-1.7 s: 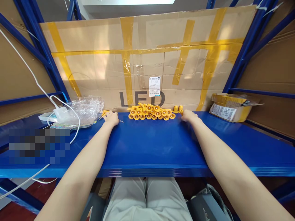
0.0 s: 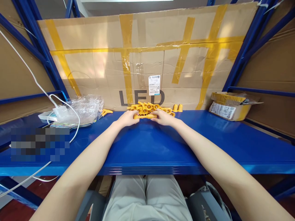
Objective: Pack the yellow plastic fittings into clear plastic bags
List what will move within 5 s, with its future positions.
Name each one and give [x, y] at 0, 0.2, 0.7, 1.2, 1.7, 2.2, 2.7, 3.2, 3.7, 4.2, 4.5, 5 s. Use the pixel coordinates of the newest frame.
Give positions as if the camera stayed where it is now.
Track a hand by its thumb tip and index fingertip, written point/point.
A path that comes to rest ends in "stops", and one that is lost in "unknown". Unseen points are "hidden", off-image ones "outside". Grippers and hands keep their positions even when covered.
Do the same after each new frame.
yellow T-handle corkscrew: [137, 117] [137, 117] [137, 117] [137, 116] [137, 115] [136, 115] [137, 115] [137, 115] [136, 116] [137, 115] [144, 106] [159, 95]
yellow plastic cap: [150, 116] [151, 116] [151, 117] [150, 115] [150, 115] [149, 114] [149, 115] [149, 115] [148, 115] [148, 115] [155, 105] [168, 100]
left hand: [138, 119]/[138, 118] [138, 120]/[138, 117] [138, 120]/[139, 117] [137, 119]/[138, 116] [141, 118]/[138, 114] [140, 118]/[137, 115] [140, 118]/[137, 115] [141, 118]/[137, 114] [141, 118]/[137, 115] [141, 118]/[137, 115] [144, 117]/[141, 105] [141, 120]/[140, 122]
right hand: [151, 119]/[149, 115] [152, 120]/[150, 113] [152, 111]/[154, 118] [151, 112]/[155, 118] [152, 108]/[155, 120] [151, 111]/[152, 117] [151, 114]/[152, 116] [151, 111]/[153, 118] [149, 117]/[151, 116] [150, 113]/[152, 118] [158, 102]/[157, 104] [164, 102]/[167, 97]

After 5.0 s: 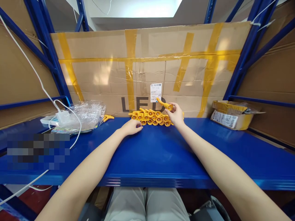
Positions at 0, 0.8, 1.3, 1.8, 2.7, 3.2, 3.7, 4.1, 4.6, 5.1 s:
yellow plastic cap: [169, 107] [163, 114] hidden hidden hidden hidden hidden hidden hidden hidden
yellow T-handle corkscrew: [106, 118] [106, 118] [106, 118] [107, 118] [112, 117] [114, 116] [127, 125] stops
yellow T-handle corkscrew: [110, 117] [110, 117] [110, 117] [115, 118] [119, 124] stops
left hand: [142, 127]/[141, 129] [128, 122]/[126, 121] [112, 123]/[107, 121] [118, 123]/[116, 123] [116, 125]/[116, 123] [114, 120]/[114, 117] [122, 125]/[127, 123] [122, 125]/[127, 123] stops
right hand: [165, 109]/[168, 104] [161, 116]/[162, 108] [161, 117]/[162, 109] unknown

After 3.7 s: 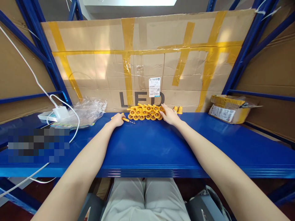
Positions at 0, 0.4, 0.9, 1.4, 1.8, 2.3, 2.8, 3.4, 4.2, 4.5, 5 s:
yellow T-handle corkscrew: [126, 120] [127, 120] [127, 119] [128, 120] [128, 120] [128, 119] [129, 115] [133, 117] [135, 117] stops
yellow plastic cap: [175, 109] [175, 109] [175, 110] [175, 111] [177, 115] [179, 118] [178, 105] [154, 119] [153, 119] [150, 118] [148, 117]
left hand: [121, 121]/[126, 119] [121, 121]/[126, 118] [123, 121]/[127, 119] [123, 121]/[127, 119] [123, 122]/[127, 119] [123, 120]/[127, 118] [128, 118]/[129, 115] [132, 119]/[133, 116] [135, 119]/[136, 116] stops
right hand: [161, 111]/[161, 104] [184, 110]/[185, 106] [178, 111]/[176, 104] [176, 109]/[176, 108] [178, 113]/[178, 111] [178, 117]/[180, 114] [177, 108]/[179, 105] [156, 122]/[155, 123] [156, 122]/[153, 120] [151, 121]/[149, 117] [151, 118]/[152, 114]

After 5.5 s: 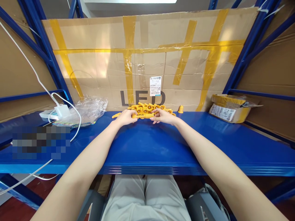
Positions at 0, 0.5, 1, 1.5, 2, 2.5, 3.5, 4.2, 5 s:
yellow T-handle corkscrew: [136, 116] [136, 115] [136, 115] [136, 115] [136, 116] [136, 116] [139, 105] [139, 104] [138, 103]
yellow plastic cap: [149, 115] [149, 116] [149, 115] [148, 115] [148, 116] [148, 116] [152, 107] [148, 106] [144, 105]
yellow T-handle corkscrew: [117, 115] [117, 115] [117, 115] [117, 115] [117, 115] [117, 115] [117, 115] [122, 117] [123, 117]
left hand: [136, 118]/[136, 117] [136, 118]/[138, 115] [138, 118]/[137, 115] [140, 118]/[137, 115] [139, 118]/[137, 115] [139, 119]/[136, 115] [137, 114]/[135, 101] [120, 118]/[120, 113] [121, 118]/[121, 113]
right hand: [149, 118]/[151, 114] [151, 110]/[153, 120] [151, 118]/[153, 114] [151, 116]/[152, 116] [151, 116]/[152, 115] [149, 118]/[151, 115] [152, 111]/[156, 106] unknown

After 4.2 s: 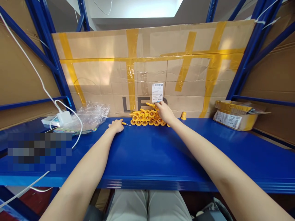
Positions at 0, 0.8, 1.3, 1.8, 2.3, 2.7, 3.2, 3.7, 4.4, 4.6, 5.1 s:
yellow T-handle corkscrew: [124, 123] [124, 124] [126, 124] [130, 125] [130, 125] [130, 127] [131, 128] [135, 124] [137, 125] stops
yellow plastic cap: [183, 115] [183, 115] [184, 115] [183, 115] [184, 116] [185, 117] [186, 118] [168, 111] [152, 126] stops
left hand: [121, 125]/[122, 119] [123, 125]/[123, 119] [124, 125]/[125, 119] [128, 126]/[128, 122] [128, 126]/[128, 122] [127, 127]/[127, 124] [127, 128]/[128, 126] [132, 127]/[134, 125] [135, 127]/[136, 126] [138, 128]/[139, 125] [137, 128]/[138, 126]

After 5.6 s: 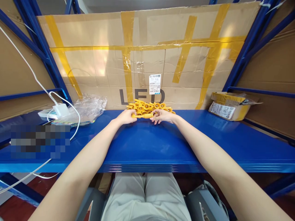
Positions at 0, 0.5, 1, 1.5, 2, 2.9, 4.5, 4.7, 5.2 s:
left hand: [136, 119]/[136, 117] [138, 120]/[136, 116] [140, 119]/[136, 115] [141, 119]/[137, 115] [141, 119]/[137, 115] [141, 118]/[137, 115] [133, 117]/[131, 106] [133, 116]/[130, 107] [139, 116]/[136, 108]
right hand: [148, 119]/[151, 116] [148, 117]/[154, 121] [148, 120]/[148, 115] [148, 118]/[152, 120] [146, 118]/[149, 120] [148, 120]/[152, 121] [151, 113]/[148, 102] [154, 113]/[153, 102] [159, 111]/[158, 102]

